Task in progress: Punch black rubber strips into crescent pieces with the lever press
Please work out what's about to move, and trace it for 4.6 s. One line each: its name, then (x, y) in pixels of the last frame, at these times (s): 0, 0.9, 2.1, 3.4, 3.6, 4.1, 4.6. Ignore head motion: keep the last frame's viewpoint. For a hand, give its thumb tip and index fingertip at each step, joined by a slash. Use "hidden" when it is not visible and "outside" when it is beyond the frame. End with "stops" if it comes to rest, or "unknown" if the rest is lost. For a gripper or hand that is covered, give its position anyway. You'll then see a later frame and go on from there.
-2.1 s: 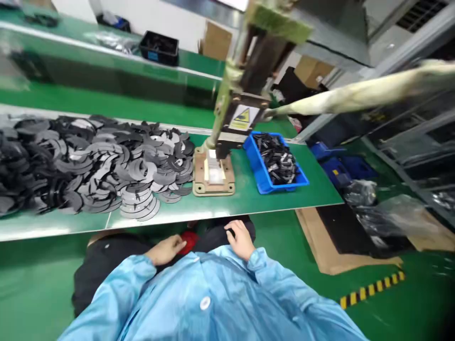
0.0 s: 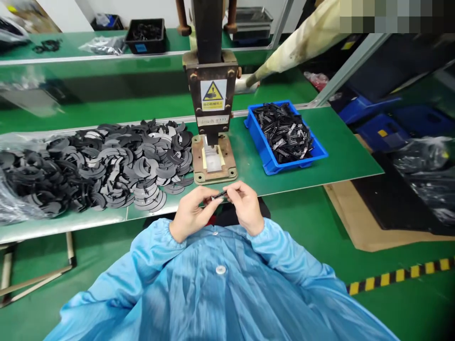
tape-wrapped press lever: (306, 43) (306, 43) (259, 131) (255, 128) (253, 126) (260, 131) (263, 130)
black rubber strip: (220, 195) (221, 180) (209, 152) hidden hidden hidden hidden
dark crescent piece: hidden hidden hidden (167, 204) (156, 205) (202, 156) (207, 155)
left hand: (221, 201)/(219, 197) (219, 183)/(212, 176) (200, 155)/(204, 149) (163, 217)/(169, 210) (156, 210)/(157, 200) (206, 152)/(199, 154) (214, 152)/(206, 149)
right hand: (228, 188)/(225, 191) (241, 175)/(236, 168) (253, 173)/(262, 177) (253, 177)/(268, 173) (254, 175)/(264, 174) (253, 173)/(260, 174) (259, 171)/(262, 175)

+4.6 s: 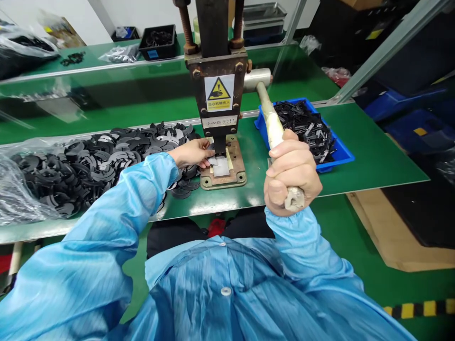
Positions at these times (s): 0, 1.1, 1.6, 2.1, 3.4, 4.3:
tape-wrapped press lever: (275, 131) (268, 128) (269, 128) (270, 130) (342, 69) outside
dark crescent piece: (213, 158) (213, 157) (213, 157) (213, 157) (211, 154) (201, 206)
dark crescent piece: hidden (147, 201) (162, 209) (204, 151) (206, 157) (194, 205)
left hand: (220, 155)/(212, 152) (162, 222)/(157, 205) (153, 215)/(156, 208) (210, 152)/(205, 156) (214, 153)/(202, 158) (202, 203)/(192, 204)

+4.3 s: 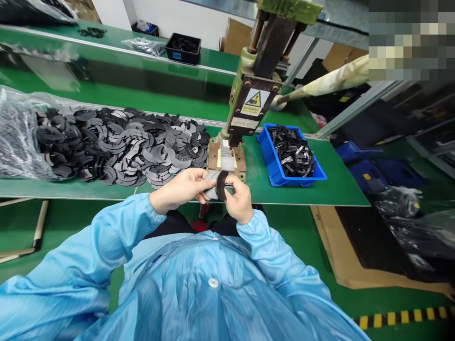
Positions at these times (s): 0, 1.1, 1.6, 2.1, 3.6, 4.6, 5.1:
dark crescent piece: (221, 185) (204, 122) (196, 102) stops
dark crescent piece: (212, 185) (201, 121) (194, 103) stops
black rubber strip: hidden hidden hidden hidden hidden (220, 198) (222, 164)
left hand: (224, 182)/(208, 185) (202, 123)/(197, 124) unknown
right hand: (221, 188)/(220, 184) (253, 176)/(253, 173) (257, 176)/(255, 175) (255, 176)/(252, 177) (289, 150)/(292, 155) (220, 202)/(221, 187) (312, 143)/(302, 131)

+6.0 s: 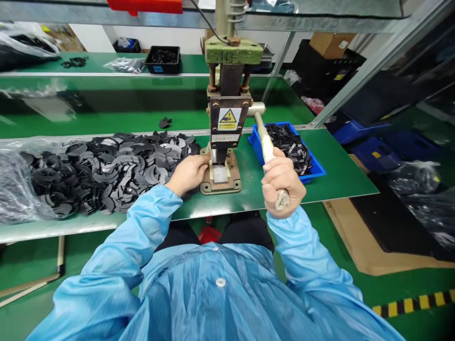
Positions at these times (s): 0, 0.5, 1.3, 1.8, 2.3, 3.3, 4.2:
dark crescent piece: hidden hidden (159, 201) (214, 164) (214, 165) (218, 164) (218, 164)
left hand: (205, 165)/(211, 161) (146, 216)/(145, 207) (162, 209)/(156, 199) (218, 160)/(211, 162) (220, 165)/(215, 161) (177, 215)/(173, 197) (199, 168)/(191, 170)

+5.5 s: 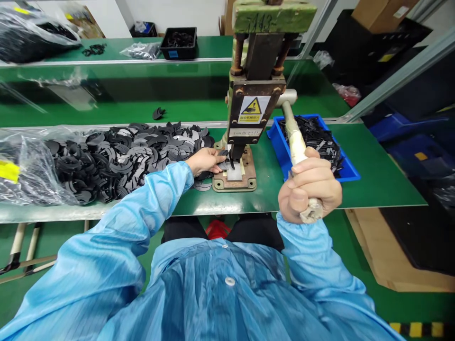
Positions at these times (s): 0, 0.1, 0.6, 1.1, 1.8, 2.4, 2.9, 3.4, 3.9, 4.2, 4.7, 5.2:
tape-wrapped press lever: (297, 144) (305, 142) (421, 56) stops
black rubber strip: hidden hidden (219, 181) (225, 194) (239, 197) (239, 200) hidden hidden hidden hidden hidden hidden
dark crescent piece: (232, 162) (232, 162) (225, 180) (226, 193) (238, 187) (242, 197) (230, 196) (188, 123) (200, 112) stops
dark crescent piece: (223, 159) (223, 159) (211, 178) (215, 191) (226, 182) (225, 194) (220, 195) (184, 122) (198, 114) stops
black rubber strip: hidden hidden hidden hidden hidden hidden hidden hidden hidden hidden (335, 151) (239, 208)
left hand: (229, 158)/(220, 160) (229, 158)/(220, 159) (217, 176)/(204, 181) (216, 187)/(206, 186) (235, 207)/(228, 211) (233, 197)/(220, 202) (230, 194)/(224, 193) (191, 120)/(186, 122) (184, 101)/(180, 107) (181, 153)/(184, 161) (223, 215)/(224, 214) (234, 218)/(233, 208)
right hand: (296, 189)/(297, 194) (307, 184)/(309, 182) (246, 175)/(249, 164) (227, 197)/(228, 192) (234, 197)/(234, 194) (230, 202)/(232, 196) (228, 198)/(228, 192) (278, 201)/(277, 196) (323, 180)/(322, 174) (324, 171)/(326, 166) (331, 149)/(330, 149) (246, 208)/(242, 203)

